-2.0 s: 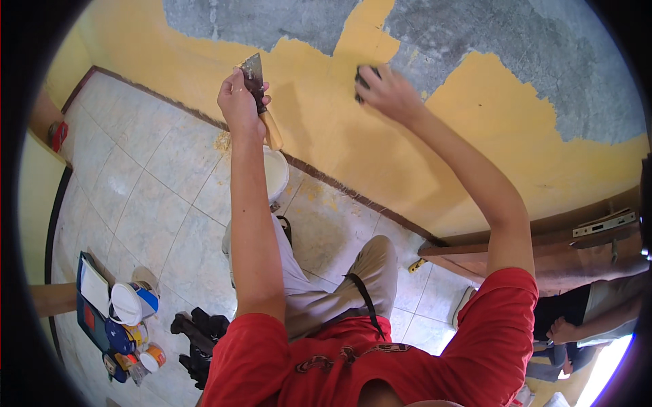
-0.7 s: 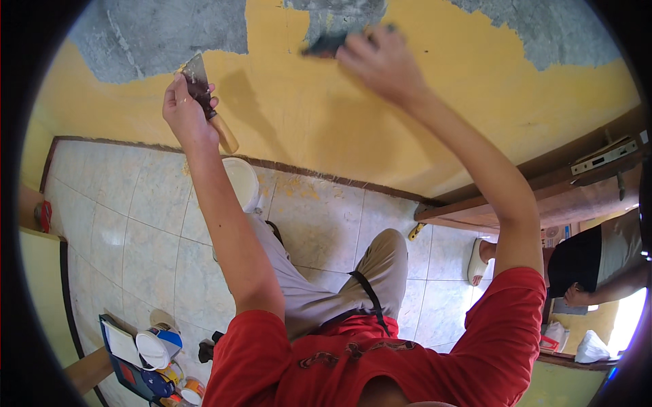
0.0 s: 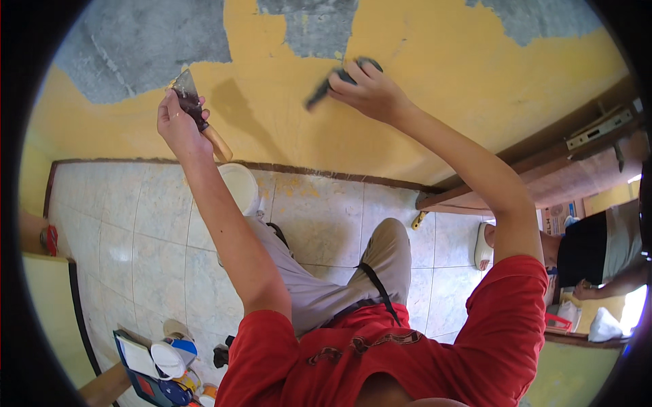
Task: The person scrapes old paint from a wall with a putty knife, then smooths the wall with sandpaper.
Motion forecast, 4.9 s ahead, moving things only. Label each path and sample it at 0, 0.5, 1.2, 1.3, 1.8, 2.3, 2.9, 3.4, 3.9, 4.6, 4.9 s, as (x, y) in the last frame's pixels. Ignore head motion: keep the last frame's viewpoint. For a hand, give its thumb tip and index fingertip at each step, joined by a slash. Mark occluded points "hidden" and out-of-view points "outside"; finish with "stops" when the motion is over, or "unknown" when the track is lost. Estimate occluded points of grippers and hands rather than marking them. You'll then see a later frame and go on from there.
putty knife with wooden handle: (198, 116) (192, 119) (189, 113) (186, 115) (186, 115) (185, 121) (265, 101) (347, 55) (325, 33) (367, 78) (333, 42)
dark patterned rag: (341, 77) outside (535, 48) (527, 41) (319, 63) (326, 151) (331, 211) stops
left hand: (169, 90)/(180, 93) (165, 94)/(175, 95) (165, 91)/(174, 90) (162, 92)/(172, 91) (161, 92)/(171, 89) (161, 95)/(173, 93) (247, 71)/(251, 74) (309, 54)/(319, 61) (304, 42)/(314, 44) (313, 118)/(300, 123) (316, 57)/(336, 60)
right hand: (348, 88)/(341, 86) (354, 26)/(343, 18) (524, 50)/(541, 44) (516, 41)/(531, 33) (322, 74)/(314, 68) (272, 48)/(270, 38) (313, 180)/(311, 175) (334, 35)/(340, 41) (312, 23)/(332, 25) (356, 81)/(364, 84) (326, 31)/(344, 41)

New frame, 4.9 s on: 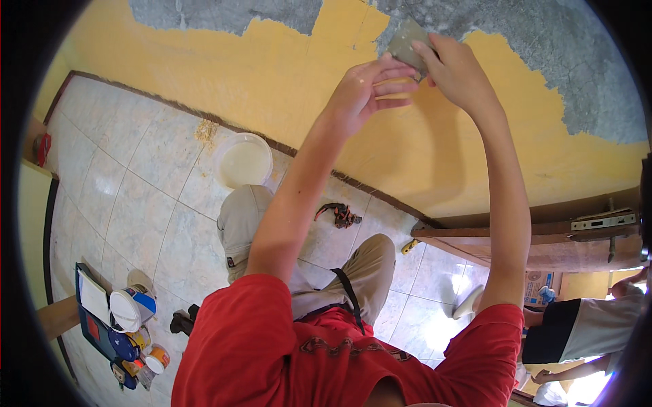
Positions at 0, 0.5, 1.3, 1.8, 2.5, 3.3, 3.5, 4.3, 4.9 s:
putty knife with wooden handle: (420, 59) (408, 41) (400, 34) (388, 32) (403, 40) (395, 37) (392, 31) (380, 27) (368, 26)
left hand: (400, 67)/(412, 76) (391, 41)/(405, 49) (384, 42)/(392, 52) (374, 37)/(383, 46) (382, 43)/(389, 55) (382, 41)/(388, 48) (381, 41)/(388, 47) (373, 36)/(381, 40) (360, 32)/(370, 34)
right hand: (419, 47)/(428, 63) (406, 32)/(425, 48) (400, 30)/(420, 41) (386, 25)/(407, 35) (408, 49)/(421, 50) (396, 25)/(409, 36) (395, 19)/(410, 32) (384, 17)/(400, 31) (373, 18)/(390, 31)

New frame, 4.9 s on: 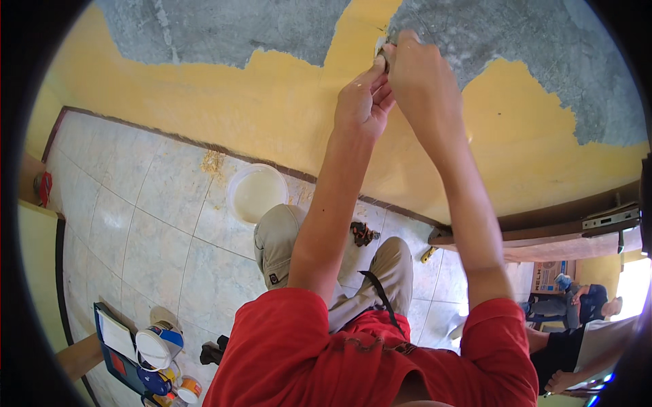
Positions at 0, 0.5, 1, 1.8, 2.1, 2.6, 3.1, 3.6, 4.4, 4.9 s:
putty knife with wooden handle: (386, 54) (401, 111) (358, 257) (306, 221) (352, 225) (443, 111) (429, 134) (408, 187) (460, 353) (448, 387)
left hand: (375, 57)/(384, 57) (346, 133)/(333, 144) (287, 146)/(276, 149) (343, 188)/(335, 177) (389, 140)/(386, 134) (404, 93)/(414, 109) (409, 122)/(413, 123) (394, 127)/(394, 130) (200, 323)/(211, 319) (131, 335)/(146, 329)
right hand: (392, 45)/(409, 57) (402, 105)/(403, 100) (355, 244)/(353, 245) (303, 220)/(302, 218) (350, 218)/(346, 218) (443, 104)/(442, 113) (428, 130)/(422, 134) (409, 182)/(406, 187) (464, 343)/(455, 349) (442, 389)/(439, 395)

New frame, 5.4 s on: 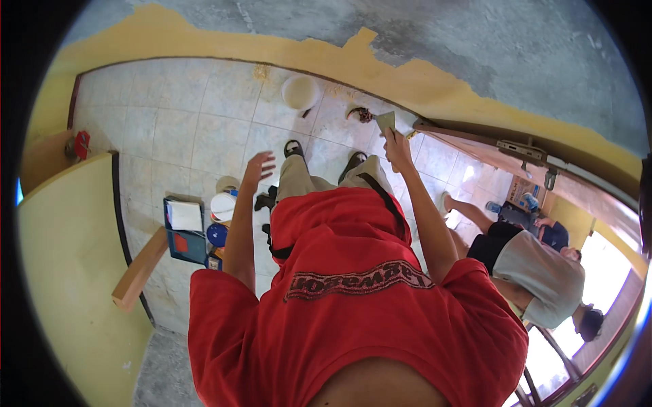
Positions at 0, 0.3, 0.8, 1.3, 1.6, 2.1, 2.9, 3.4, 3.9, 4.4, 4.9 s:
putty knife with wooden handle: (388, 130) (390, 96) (385, 63) (383, 62) (389, 67) (385, 63) (386, 64) (384, 63) (383, 62) (379, 60) (377, 60)
left hand: (265, 153)/(270, 152) (331, 111)/(338, 111) (380, 66)/(386, 66) (372, 63)/(380, 62) (382, 67)/(390, 67) (378, 64)/(386, 65) (380, 63)/(383, 63) (378, 64)/(382, 63) (375, 61)/(378, 61) (373, 60)/(377, 59) (368, 57)/(372, 58)
right hand: (381, 135)/(383, 136) (389, 98)/(389, 98) (383, 68)/(388, 67) (380, 65)/(386, 68) (387, 70)/(392, 70) (384, 68)/(389, 69) (383, 65)/(385, 67) (380, 65)/(381, 66) (378, 64)/(379, 66) (376, 62)/(378, 65) (372, 60)/(375, 63)

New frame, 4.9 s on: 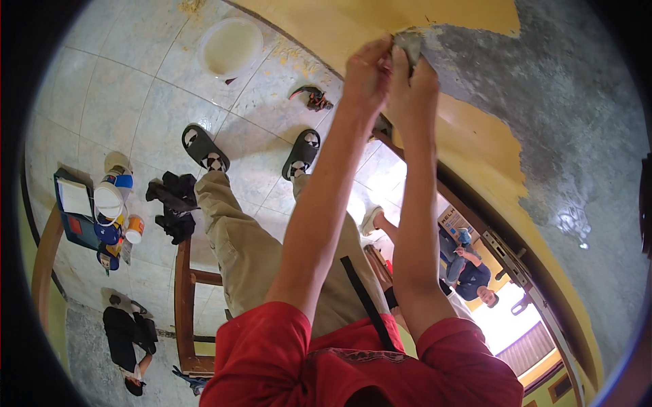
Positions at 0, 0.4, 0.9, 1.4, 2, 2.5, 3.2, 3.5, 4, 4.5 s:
putty knife with wooden handle: (410, 53) (405, 54) (358, 107) (414, 71) (425, 60) (418, 48) (419, 43) (417, 45) (404, 39) (365, 66)
left hand: (386, 33)/(394, 40) (381, 42)/(401, 48) (255, 190)/(260, 190) (389, 64)/(409, 68) (406, 56)/(427, 63) (393, 42)/(411, 45) (398, 41)/(405, 41) (394, 32)/(402, 35) (369, 23)/(385, 31) (223, 203)/(223, 200)
right hand: (401, 49)/(399, 56) (397, 59)/(400, 68) (363, 93)/(356, 96) (410, 77)/(415, 84) (419, 69)/(423, 81) (407, 53)/(419, 65) (410, 51)/(414, 60) (405, 46)/(407, 58) (387, 43)/(390, 57) (375, 74)/(370, 78)

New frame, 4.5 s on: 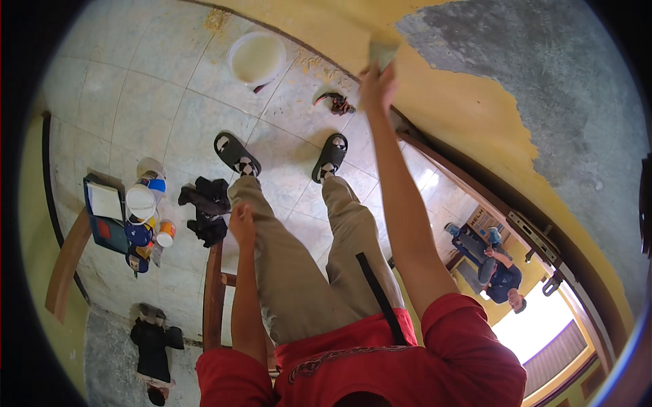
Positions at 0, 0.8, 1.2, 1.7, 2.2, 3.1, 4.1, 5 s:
putty knife with wooden handle: (380, 61) (416, 47) (426, 53) (419, 44) (426, 50) (424, 54) (414, 46) (414, 40)
left hand: (256, 198)/(255, 196) (396, 49)/(410, 52) (408, 48)/(416, 48) (408, 47)/(420, 48) (410, 51)/(420, 52) (403, 43)/(408, 46) (396, 40)/(404, 42) (392, 34)/(401, 35)
right hand: (389, 66)/(385, 71) (415, 58)/(418, 59) (422, 60)/(425, 66) (416, 57)/(421, 62) (424, 59)/(429, 68) (417, 55)/(415, 59) (404, 51)/(409, 63) (405, 41)/(407, 53)

